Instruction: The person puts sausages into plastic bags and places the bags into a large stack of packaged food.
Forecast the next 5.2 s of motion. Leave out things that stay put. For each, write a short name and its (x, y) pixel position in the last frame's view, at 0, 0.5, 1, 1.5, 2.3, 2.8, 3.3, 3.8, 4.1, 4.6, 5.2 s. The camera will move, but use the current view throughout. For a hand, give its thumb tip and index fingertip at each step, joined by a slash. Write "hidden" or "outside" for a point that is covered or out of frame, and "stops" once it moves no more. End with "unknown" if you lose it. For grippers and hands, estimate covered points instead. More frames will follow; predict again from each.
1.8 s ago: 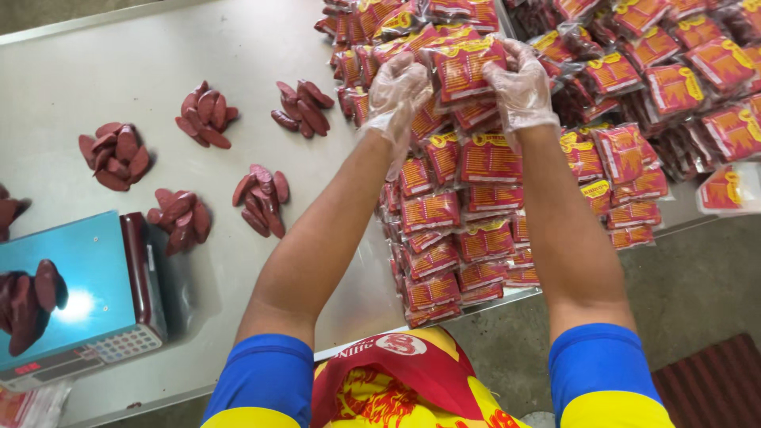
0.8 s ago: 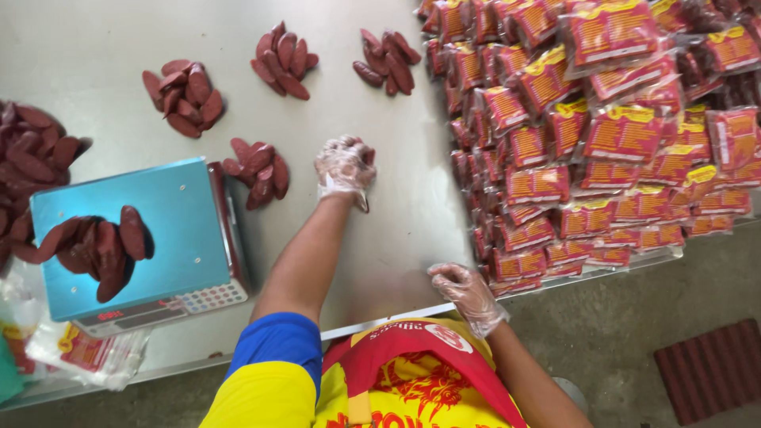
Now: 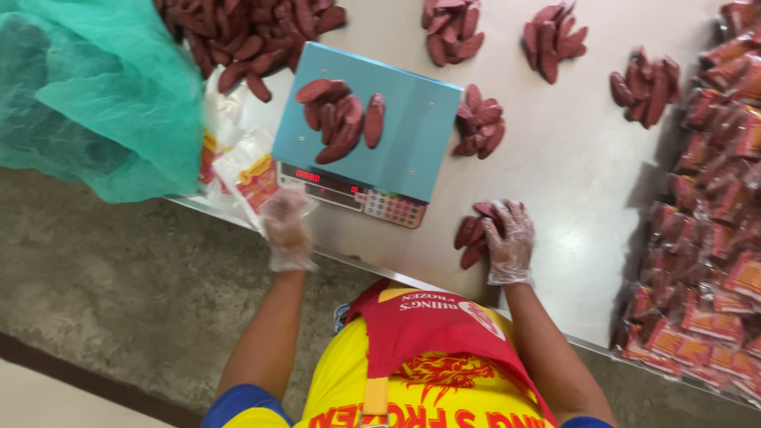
bunch of red sausage slices: (485, 234) (483, 233) (483, 230) (505, 228) stops
plastic bag with red and yellow label: (253, 178) (253, 178) (271, 177) (257, 178) (474, 225) (542, 230) (560, 217) (603, 252) (577, 260) (579, 255) (588, 260)
left hand: (298, 193)/(299, 190) (280, 162)/(257, 153) (280, 163)/(263, 159) (244, 164)/(248, 163) (487, 227)/(485, 187) (534, 219)/(534, 217) (551, 206)/(555, 201) (542, 259)/(540, 243) (526, 279)/(516, 270) (525, 274)/(517, 263) (536, 264)/(527, 258)
right hand: (486, 222)/(497, 205) (489, 221)/(496, 206) (489, 219)/(497, 202) (472, 205)/(496, 184) (488, 224)/(498, 227) (536, 237)/(543, 259) (555, 229)/(574, 220) (579, 262)/(587, 253) (564, 267)/(572, 252) (559, 269)/(569, 248) (567, 274)/(569, 256)

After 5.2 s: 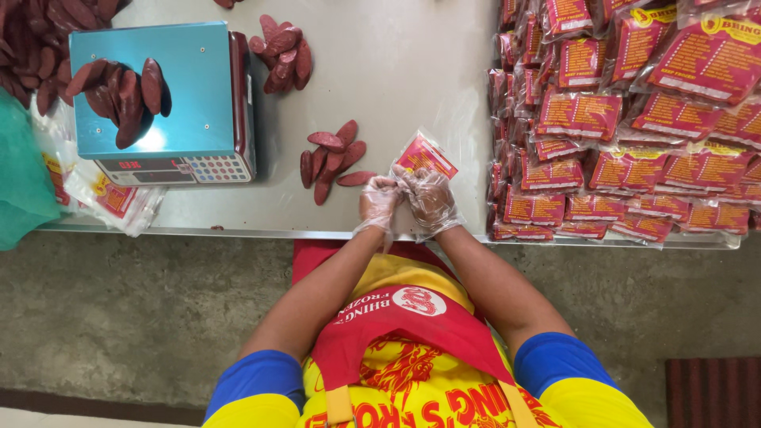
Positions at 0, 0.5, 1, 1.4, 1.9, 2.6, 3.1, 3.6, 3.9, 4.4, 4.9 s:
left hand: (403, 185)/(393, 183) (387, 170)/(378, 164) (342, 165)/(342, 146) (397, 206)/(397, 192) (406, 180)/(402, 189) (323, 175)/(311, 166) (372, 189)/(365, 181) (395, 196)/(391, 194) (412, 192)/(412, 192) (346, 166)/(346, 160) (352, 151)/(354, 146)
right hand: (402, 184)/(395, 166) (406, 186)/(396, 166) (419, 183)/(424, 158) (421, 181)/(418, 155) (415, 187)/(406, 168) (422, 193)/(418, 159) (424, 189)/(430, 152) (416, 200)/(413, 179) (415, 204)/(410, 189) (428, 176)/(424, 177) (425, 178)/(419, 169)

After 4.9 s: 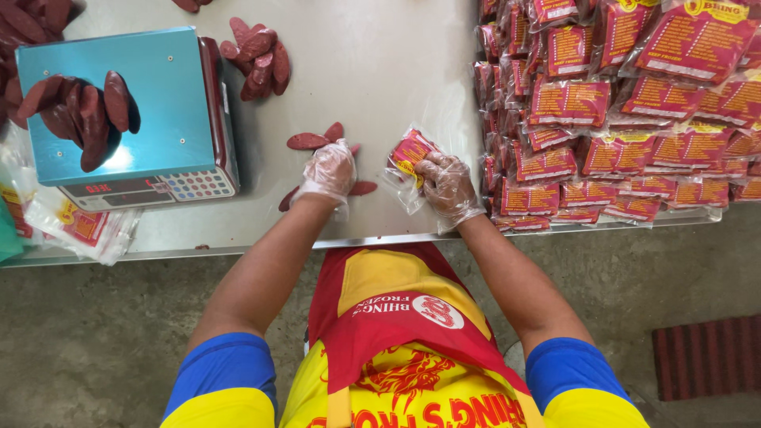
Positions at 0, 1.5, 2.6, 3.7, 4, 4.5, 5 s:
left hand: (348, 155)/(348, 148) (400, 173)/(404, 170) (393, 197)/(386, 194) (332, 184)/(326, 177) (378, 199)/(377, 194) (389, 191)/(384, 181) (397, 171)/(395, 168)
right hand: (425, 177)/(418, 169) (398, 177)/(382, 160) (417, 188)/(416, 174) (410, 191)/(403, 174) stops

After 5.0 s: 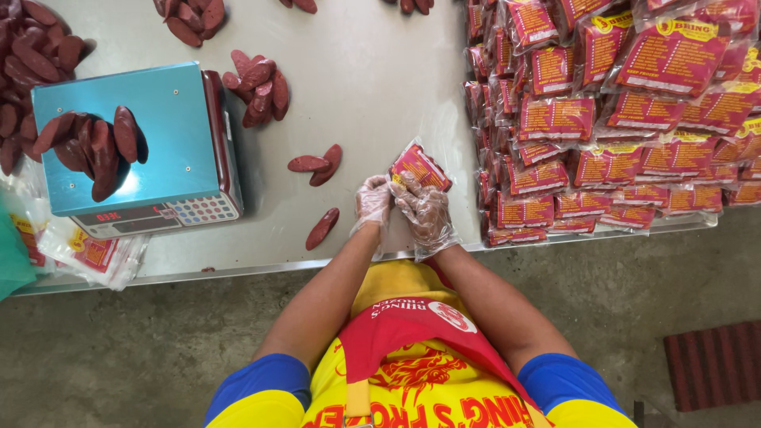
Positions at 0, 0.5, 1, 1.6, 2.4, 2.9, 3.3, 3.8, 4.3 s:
left hand: (393, 184)/(391, 181) (394, 179)/(392, 176) (306, 173)/(310, 150) (344, 188)/(346, 178) (414, 215)/(411, 223) (336, 237)/(338, 214) (369, 240)/(371, 234) (410, 205)/(409, 197) (306, 192)/(305, 168)
right hand: (401, 203)/(394, 187) (405, 202)/(399, 187) (404, 211)/(399, 194) (416, 206)/(410, 180) (416, 224)/(420, 218) (410, 228)/(419, 202) (411, 221)/(410, 204) stops

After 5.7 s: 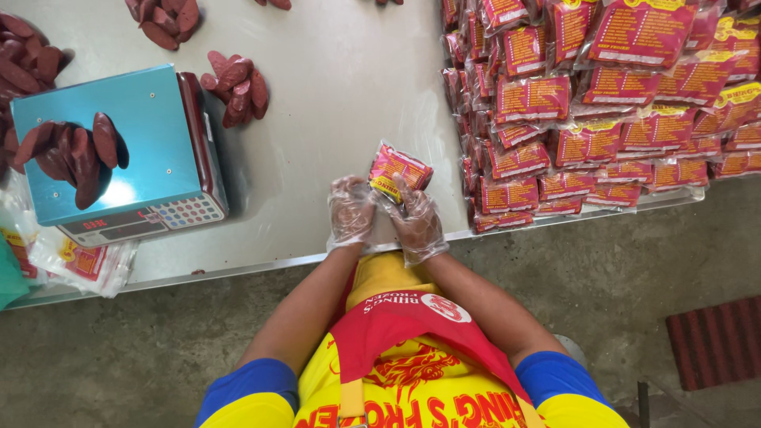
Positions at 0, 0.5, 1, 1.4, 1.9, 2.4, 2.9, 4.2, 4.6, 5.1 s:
plastic bag with red and yellow label: (398, 174) (397, 178) (408, 185) (400, 197) (374, 195) (373, 193) (377, 200) (371, 231) (358, 214) (376, 111)
left hand: (369, 197)/(358, 191) (369, 199)/(383, 181) (404, 196)/(403, 187) (388, 209)/(387, 200) (346, 167)/(362, 181) (354, 185)/(358, 183) (361, 186)/(357, 195) (360, 226)/(355, 205) (342, 208)/(344, 196) (361, 96)/(366, 88)
right hand: (385, 208)/(393, 179) (416, 208)/(414, 171) (420, 171)/(417, 149) (419, 166)/(392, 173) (383, 173)/(362, 184) (382, 181)/(382, 174) (382, 187)/(382, 189) (382, 226)/(381, 214) (372, 211)/(374, 202) (409, 197)/(429, 158)

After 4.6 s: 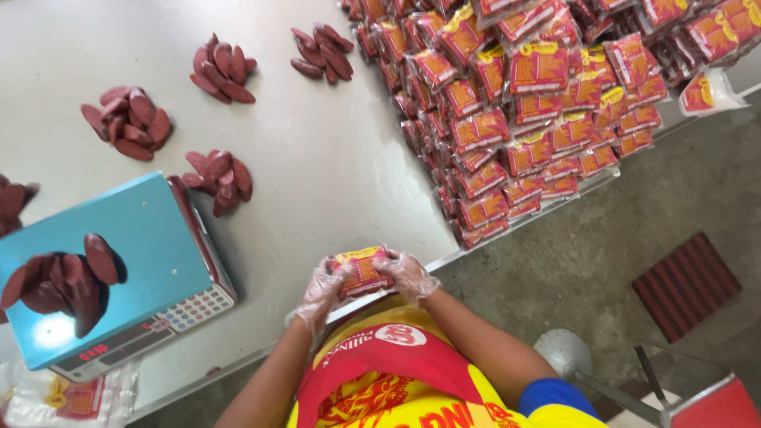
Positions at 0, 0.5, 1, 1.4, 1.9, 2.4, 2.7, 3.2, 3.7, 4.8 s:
plastic bag with red and yellow label: (360, 271) (360, 179) outside outside outside outside outside hidden hidden hidden
bunch of red sausage slices: (322, 52) (322, 52) (322, 52) (322, 52) (343, 58) (354, 131) (354, 215) (323, 274) (311, 288) (294, 304)
plastic bag with red and yellow label: (74, 397) (74, 397) (74, 397) (74, 397) (74, 397) (74, 397) (74, 397) (74, 397) (98, 423) (149, 415)
left hand: (352, 268)/(347, 258) (351, 171)/(350, 163) outside outside (351, 21)/(330, 15) (377, 119)/(365, 113) (376, 209)/(360, 198) (316, 312)/(303, 293) (127, 404)/(102, 420) (143, 421)/(147, 417)
right hand: (374, 265)/(371, 257) (416, 242)/(418, 206) (470, 191)/(449, 181) (481, 179)/(458, 176) (485, 186)/(464, 185) (457, 198)/(440, 196) (418, 208)/(404, 217) (321, 261)/(308, 247) (302, 278)/(290, 266) (281, 295)/(271, 271)

